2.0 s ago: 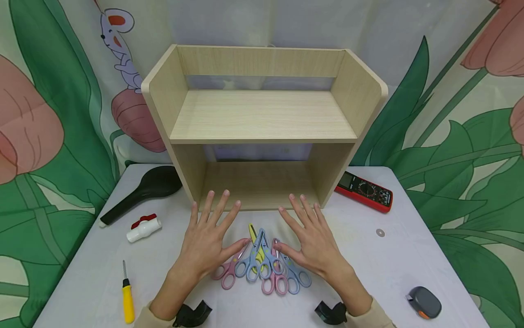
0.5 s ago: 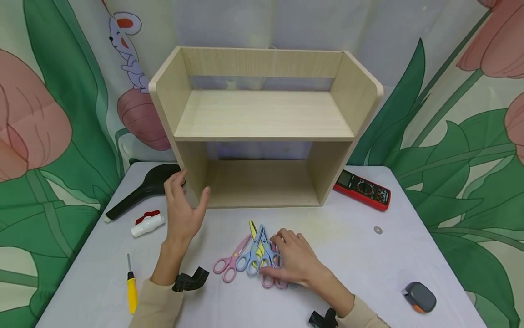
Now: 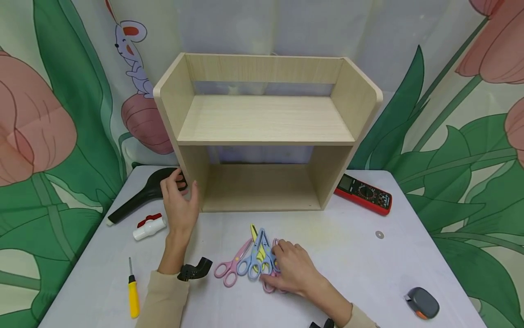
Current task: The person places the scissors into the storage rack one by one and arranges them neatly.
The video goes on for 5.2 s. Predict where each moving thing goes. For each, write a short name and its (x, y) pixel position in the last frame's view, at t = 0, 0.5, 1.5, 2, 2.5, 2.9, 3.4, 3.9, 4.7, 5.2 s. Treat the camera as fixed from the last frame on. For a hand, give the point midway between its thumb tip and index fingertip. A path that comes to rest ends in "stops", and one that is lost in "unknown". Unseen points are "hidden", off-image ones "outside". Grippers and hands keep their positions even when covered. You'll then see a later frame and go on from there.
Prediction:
blue scissors: (268, 253) (275, 239) (216, 133) (200, 122) (196, 122) stops
blue scissors: (253, 257) (253, 257) (253, 257) (253, 257) (253, 257) (253, 257) (253, 257) (252, 254) (247, 243) (234, 182)
right hand: (270, 268) (277, 252) (217, 144) (198, 131) (195, 130) (206, 149) (238, 215) (253, 262) (258, 257) (243, 199)

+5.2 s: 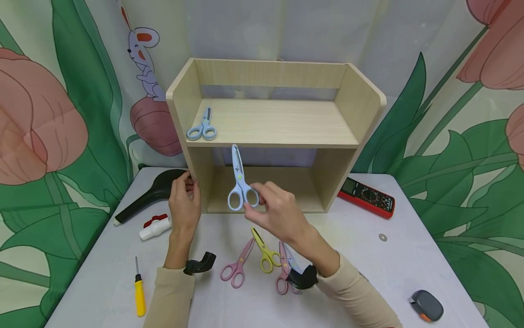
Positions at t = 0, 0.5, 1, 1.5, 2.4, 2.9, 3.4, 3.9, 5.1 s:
blue scissors: (241, 182) (235, 122) (232, 125) stops
yellow scissors: (265, 252) (265, 252) (265, 252) (265, 252) (264, 251) (262, 244) (258, 220) (266, 140) (258, 125)
right hand: (251, 199) (244, 138) (239, 133) (240, 163) (268, 262) (266, 258) (261, 235) (266, 155) (263, 136)

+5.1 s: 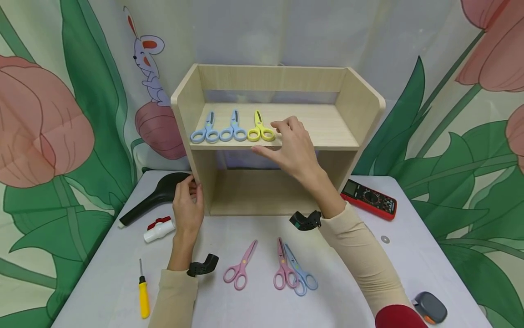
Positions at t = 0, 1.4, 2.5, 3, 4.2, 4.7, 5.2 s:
pink scissors: (283, 266) (282, 265) (278, 195) (292, 129) (285, 128) stops
right hand: (265, 138) (283, 277) (280, 211) (293, 143) (296, 145) (300, 215) (297, 261)

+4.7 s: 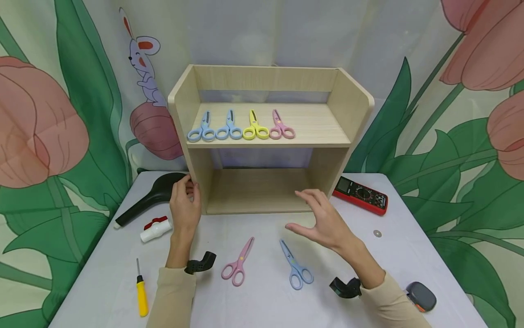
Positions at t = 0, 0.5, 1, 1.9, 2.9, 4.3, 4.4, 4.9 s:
blue scissors: (295, 266) (295, 266) (293, 263) (291, 235) (310, 125) (304, 127) stops
right hand: (295, 210) (293, 256) (294, 275) (294, 250) (312, 133) (267, 205) (259, 220) (239, 262)

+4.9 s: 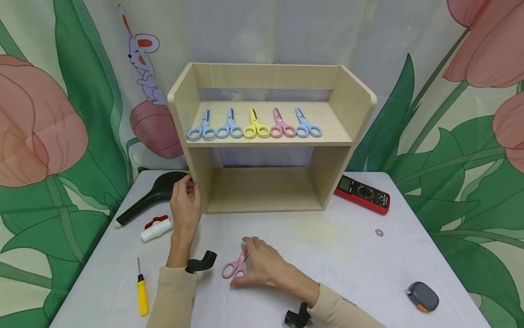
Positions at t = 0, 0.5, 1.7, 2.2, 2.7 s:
pink scissors: (240, 261) (244, 249) (260, 208) (322, 143) (335, 130)
right hand: (240, 262) (251, 255) (262, 224) (321, 157) (336, 139)

